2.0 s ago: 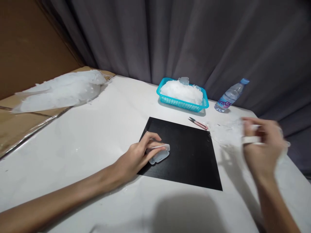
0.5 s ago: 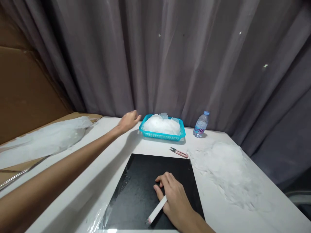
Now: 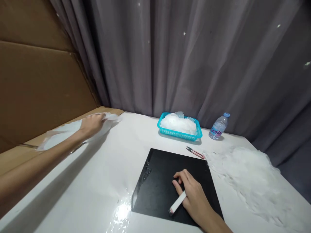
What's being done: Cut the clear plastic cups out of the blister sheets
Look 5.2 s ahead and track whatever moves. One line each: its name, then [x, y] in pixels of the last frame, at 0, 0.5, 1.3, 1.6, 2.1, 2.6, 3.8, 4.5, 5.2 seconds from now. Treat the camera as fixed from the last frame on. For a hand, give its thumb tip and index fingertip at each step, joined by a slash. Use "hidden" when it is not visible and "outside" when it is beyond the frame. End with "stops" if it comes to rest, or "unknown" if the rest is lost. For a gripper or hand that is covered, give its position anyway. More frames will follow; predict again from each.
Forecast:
white pen-shaped craft knife: [178, 203] [179, 203] hidden hidden [262, 141] [211, 146] [193, 158] [191, 160] [191, 160]
clear blister sheet of cups: [80, 131] [112, 114] [150, 148] [160, 141] [192, 182] [179, 177] [176, 180] stops
left hand: [117, 117]/[105, 121] [114, 93]/[112, 97] [165, 122]/[164, 117] [158, 122]/[152, 116] [170, 140]/[169, 128] unknown
right hand: [176, 180]/[174, 180] [176, 181]/[174, 181] [167, 149]/[168, 150] [192, 138]/[193, 147] [228, 129]/[226, 135] [200, 134]/[202, 141] [180, 160]/[182, 160] [177, 159]/[181, 160] [181, 156]/[188, 163]

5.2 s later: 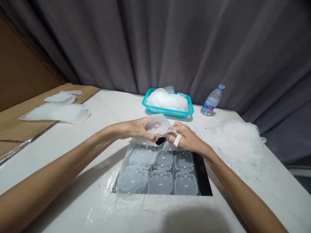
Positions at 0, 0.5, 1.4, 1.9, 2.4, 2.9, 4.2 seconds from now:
white pen-shaped craft knife: [177, 140] [180, 138] [181, 133] [186, 132] [181, 139] [185, 132] [182, 135]
clear blister sheet of cups: [159, 162] [161, 160] [164, 161] [164, 161] [164, 162] [170, 161] [169, 164]
left hand: [159, 142]/[160, 135] [168, 134]/[168, 130] [164, 136]/[159, 136] [167, 130]/[166, 135] [172, 124]/[169, 127] [169, 126]/[166, 127] [170, 132]/[164, 136]
right hand: [166, 137]/[173, 143] [163, 137]/[167, 139] [173, 131]/[172, 133] [171, 124]/[170, 130] [171, 127]/[173, 135] [176, 124]/[173, 127] [177, 137]/[175, 142]

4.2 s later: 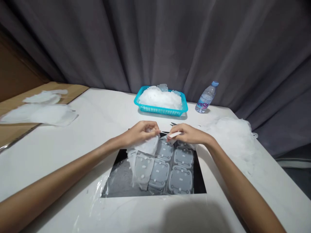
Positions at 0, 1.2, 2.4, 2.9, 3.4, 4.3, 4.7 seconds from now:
white pen-shaped craft knife: [175, 135] [182, 136] stops
red-handled thread snips: [173, 124] [188, 130] [165, 141] [169, 151] [173, 147] [179, 150] [167, 147]
clear blister sheet of cups: [163, 164] [160, 163] [159, 166] [159, 163] [160, 162] [162, 159] [157, 160]
left hand: [163, 132]/[157, 136] [160, 143]/[170, 133] [160, 145]/[168, 133] [151, 129]/[142, 135] unknown
right hand: [171, 137]/[169, 142] [193, 134]/[190, 135] [167, 147]/[168, 143] [168, 153]/[169, 152] [173, 151]/[173, 148] [177, 151]/[176, 149] [169, 151]/[167, 148]

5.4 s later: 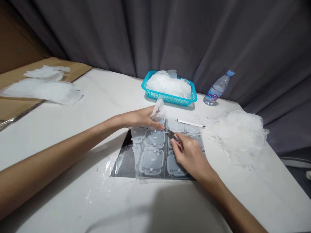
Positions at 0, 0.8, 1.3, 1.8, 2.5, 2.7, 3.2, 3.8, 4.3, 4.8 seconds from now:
red-handled thread snips: [174, 137] [167, 130] [165, 127] [167, 131] [180, 137] [177, 143] [174, 151] [169, 150] [164, 145] [161, 141]
left hand: [165, 129]/[162, 120] [165, 129]/[160, 120] [164, 127]/[158, 120] [159, 126]/[153, 118] [156, 139]/[157, 131] [156, 140]/[152, 137] [159, 139]/[154, 137] [156, 145]/[154, 140] [155, 147]/[156, 139] [155, 147]/[155, 138]
right hand: [173, 141]/[171, 142] [167, 137]/[170, 131] [168, 135]/[168, 129] [167, 137]/[171, 131] [178, 140]/[176, 130] [176, 149]/[172, 138] [173, 153]/[168, 144] [169, 155]/[166, 145] [165, 152]/[166, 143] [164, 150]/[165, 144]

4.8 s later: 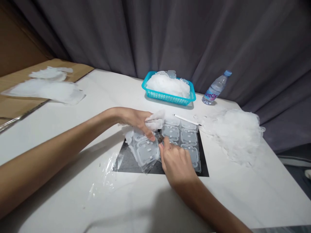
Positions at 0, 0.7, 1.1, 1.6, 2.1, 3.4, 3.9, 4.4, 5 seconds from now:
red-handled thread snips: [161, 138] [160, 136] [162, 140] [172, 161] [174, 161] [160, 139] [155, 142] [154, 145] [155, 146]
clear blister sheet of cups: [164, 142] [163, 143] [163, 144] [160, 143] [162, 144] [165, 150] stops
left hand: [154, 143]/[155, 135] [154, 144]/[155, 136] [146, 143]/[147, 139] [149, 143]/[146, 145] [144, 158]/[146, 153] [145, 155]/[151, 147] [145, 153]/[145, 146] [143, 154]/[148, 146] [143, 153]/[151, 146]
right hand: [163, 147]/[165, 142] [162, 143]/[165, 137] [163, 148]/[165, 138] [168, 162]/[162, 153] [171, 164]/[166, 153] [161, 147]/[167, 150] [160, 146]/[168, 148] [157, 150]/[166, 151] [155, 153]/[162, 155]

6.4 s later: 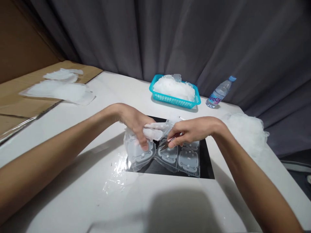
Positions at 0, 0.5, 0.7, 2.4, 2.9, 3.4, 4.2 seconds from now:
red-handled thread snips: [171, 138] [157, 149] [158, 151] hidden hidden [186, 119] [194, 119]
clear blister sheet of cups: [170, 150] [162, 155] [162, 157] [198, 131] stops
narrow clear blister strip: hidden hidden hidden [112, 107] [110, 101] [108, 94] [104, 106]
left hand: [145, 156]/[146, 144] [146, 153]/[155, 150] [146, 152]/[154, 150] [126, 101]/[123, 96] unknown
right hand: [168, 150]/[173, 152] [159, 156]/[164, 157] [158, 158]/[167, 160] [168, 196]/[160, 193] unknown

